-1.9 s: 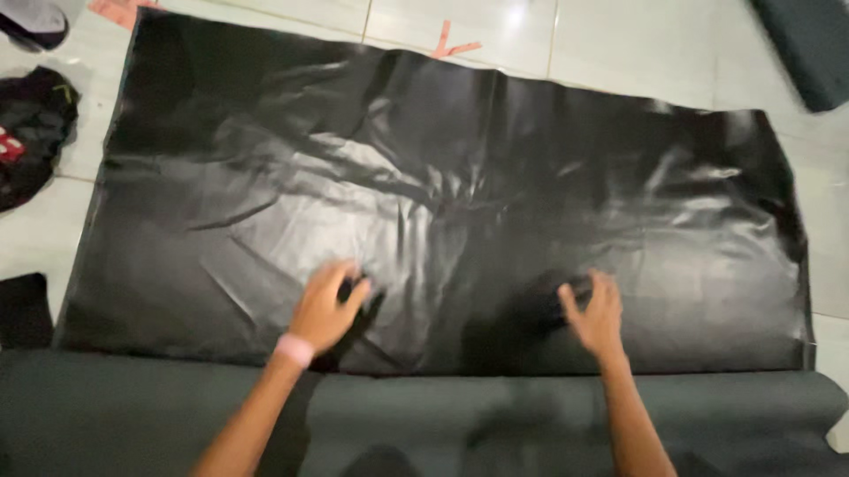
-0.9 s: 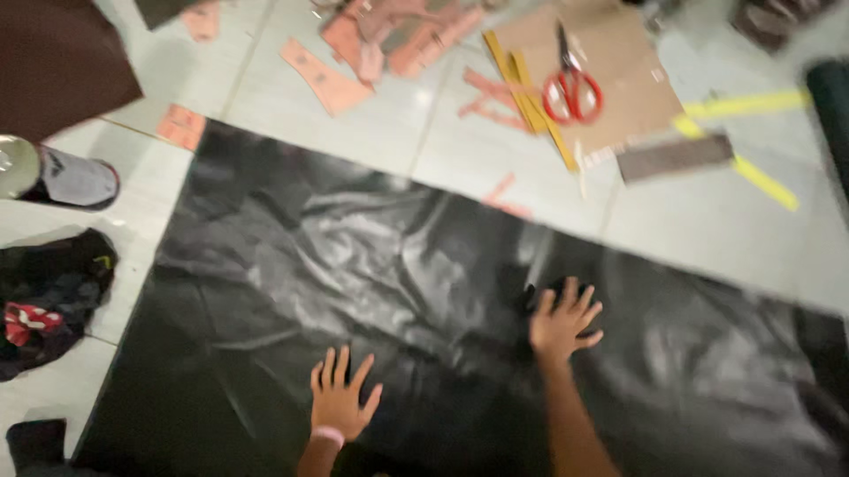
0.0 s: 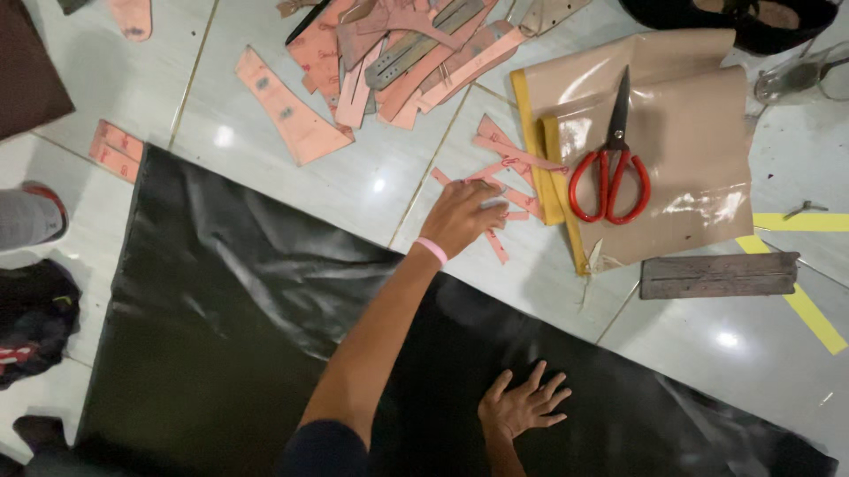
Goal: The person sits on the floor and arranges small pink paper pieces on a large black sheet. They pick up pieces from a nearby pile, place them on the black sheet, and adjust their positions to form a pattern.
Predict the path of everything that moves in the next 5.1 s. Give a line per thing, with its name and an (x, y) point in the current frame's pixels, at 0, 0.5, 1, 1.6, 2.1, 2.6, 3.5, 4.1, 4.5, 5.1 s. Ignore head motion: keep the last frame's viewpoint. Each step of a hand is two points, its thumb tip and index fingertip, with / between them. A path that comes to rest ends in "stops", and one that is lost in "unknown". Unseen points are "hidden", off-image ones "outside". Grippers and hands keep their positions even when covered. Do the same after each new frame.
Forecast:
pink Y-shaped paper template: (483, 225) (450, 214) stops
long pink paper strip: (467, 69) (467, 69) (425, 54) (246, 85) stops
left hand: (493, 230)/(498, 212) (438, 243)/(436, 210) (428, 234)/(425, 201) (429, 231)/(423, 201) (436, 250)/(427, 213) (416, 220)/(401, 192) (395, 205)/(355, 176) (389, 205)/(376, 172) (392, 204)/(376, 173) (393, 211)/(381, 186)
right hand: (507, 372)/(543, 365) (513, 354)/(534, 349) (417, 92)/(428, 66) (476, 183)/(479, 187) (309, 164)/(305, 157) (310, 156)/(305, 155) (355, 113)/(364, 105) (428, 134)/(436, 132) (438, 165)/(435, 157) (316, 159)/(302, 145)

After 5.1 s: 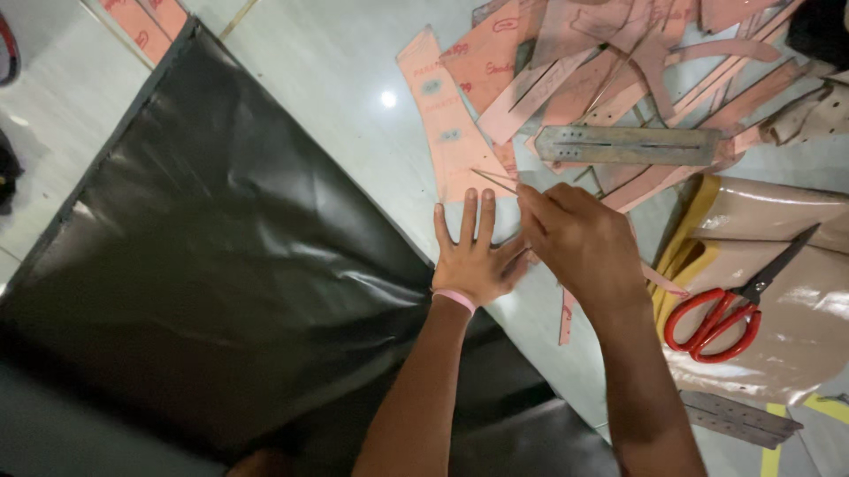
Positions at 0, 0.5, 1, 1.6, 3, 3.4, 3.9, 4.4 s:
thin silver marking pen: (496, 178) (506, 184) hidden hidden (530, 184) (537, 197) (560, 211) hidden
grey slotted strap template: (626, 146) (626, 146) (626, 146) (587, 159) (602, 168) stops
right hand: (533, 214)/(529, 188) (535, 222)/(537, 211) (658, 137)/(658, 129) (665, 153)/(644, 120) (501, 177)/(502, 168) (510, 189)/(511, 181) (553, 240)/(555, 233) (543, 418)/(564, 412)

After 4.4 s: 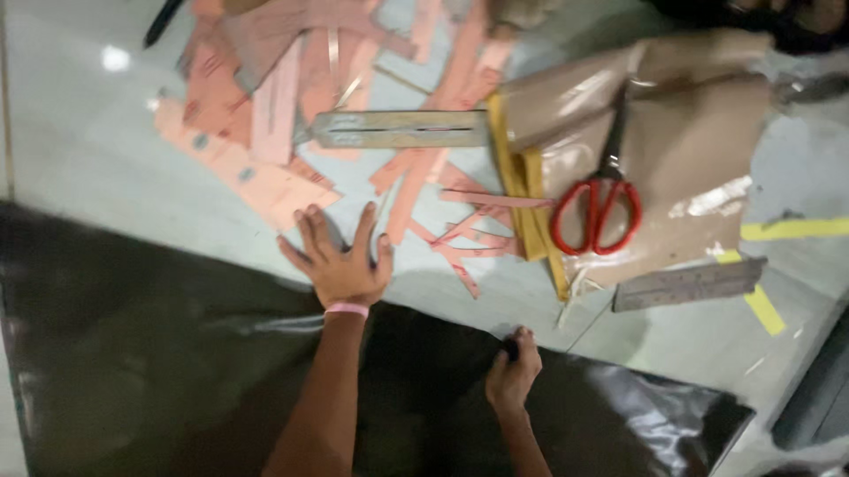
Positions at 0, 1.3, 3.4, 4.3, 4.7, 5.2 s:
pink Y-shaped paper template: (448, 254) (448, 254) (393, 344) (417, 410) (417, 410) (428, 408)
narrow forked pink paper strip: (491, 199) (491, 199) (440, 294) (457, 322) (458, 312) (461, 270)
thin silver marking pen: hidden hidden hidden outside outside (446, 467)
left hand: (382, 237)/(370, 207) (369, 322)/(359, 302) (392, 369)/(391, 361) (431, 368)/(428, 363) (428, 371)/(421, 368) (446, 401)/(446, 378)
right hand: (511, 349)/(526, 334) (418, 426)/(450, 430) (419, 437)/(439, 428) (445, 474)/(465, 465) (449, 468)/(470, 463) (451, 460)/(472, 452)

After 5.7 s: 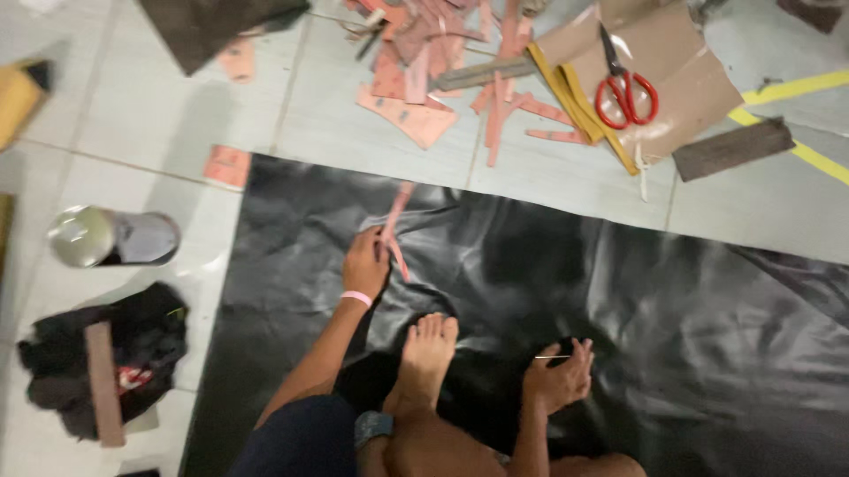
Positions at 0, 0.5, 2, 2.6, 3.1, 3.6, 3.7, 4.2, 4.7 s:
pink Y-shaped paper template: (390, 233) (337, 247) (338, 258) (326, 249) (346, 253) (282, 226) (284, 226) (266, 219) (257, 215)
metal can: (114, 237) (114, 237) (162, 245) (158, 236) stops
rectangular pink printed template: (227, 166) (227, 166) (227, 166) (263, 220) (207, 161) stops
left hand: (383, 243)/(381, 231) (291, 471)/(274, 444) (210, 245)/(180, 249) (270, 248)/(261, 227) (274, 214)/(246, 190) (281, 278)/(280, 228) (279, 273)/(279, 225) (269, 273)/(276, 225) (263, 274)/(276, 224)
right hand: (558, 347)/(577, 342) (612, 352)/(611, 328) (366, 292)/(380, 262) (376, 268)/(363, 249) (376, 294)/(386, 255) (301, 278)/(314, 234) (305, 273)/(325, 231) (292, 271)/(311, 225) (283, 268)/(306, 223)

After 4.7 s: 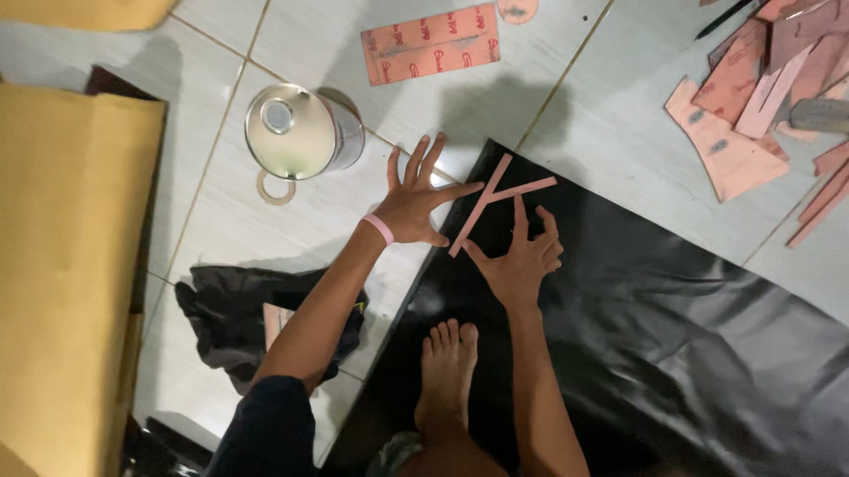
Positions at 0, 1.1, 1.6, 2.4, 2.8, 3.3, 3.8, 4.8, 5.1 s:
pink Y-shaped paper template: (486, 199) (457, 191) (454, 188) (465, 185) (473, 188) (474, 190) (471, 187) (464, 183) (463, 182)
thin silver marking pen: hidden hidden hidden hidden hidden hidden (482, 146) (516, 165) (527, 171)
left hand: (443, 254)/(477, 190) (416, 249)/(454, 185) (411, 246)/(451, 184) (452, 221)/(464, 189) (443, 247)/(477, 225) (445, 249)/(478, 230) (471, 218)/(472, 197) (445, 202)/(482, 176) (446, 200)/(486, 175)
right hand: (464, 248)/(516, 203) (429, 234)/(482, 198) (424, 232)/(479, 198) (506, 209)/(536, 194) (438, 238)/(420, 223) (440, 245)/(428, 240) (502, 154)/(489, 141) (525, 194)/(512, 181) (542, 187)/(535, 174)

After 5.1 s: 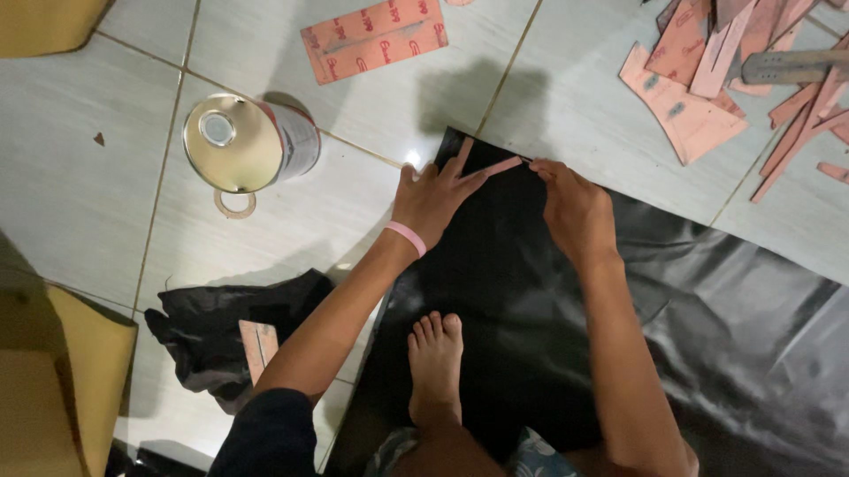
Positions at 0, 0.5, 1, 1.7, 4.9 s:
pink Y-shaped paper template: (460, 178) (457, 181) (462, 186) (480, 179) (596, 230)
left hand: (444, 198)/(483, 169) (441, 213)/(484, 170) (439, 221)/(490, 173) (446, 197)/(536, 153) (581, 317)/(584, 283)
right hand: (546, 178)/(538, 165) (533, 177)/(526, 169) (450, 269)/(435, 255) (466, 282)/(458, 265) unknown

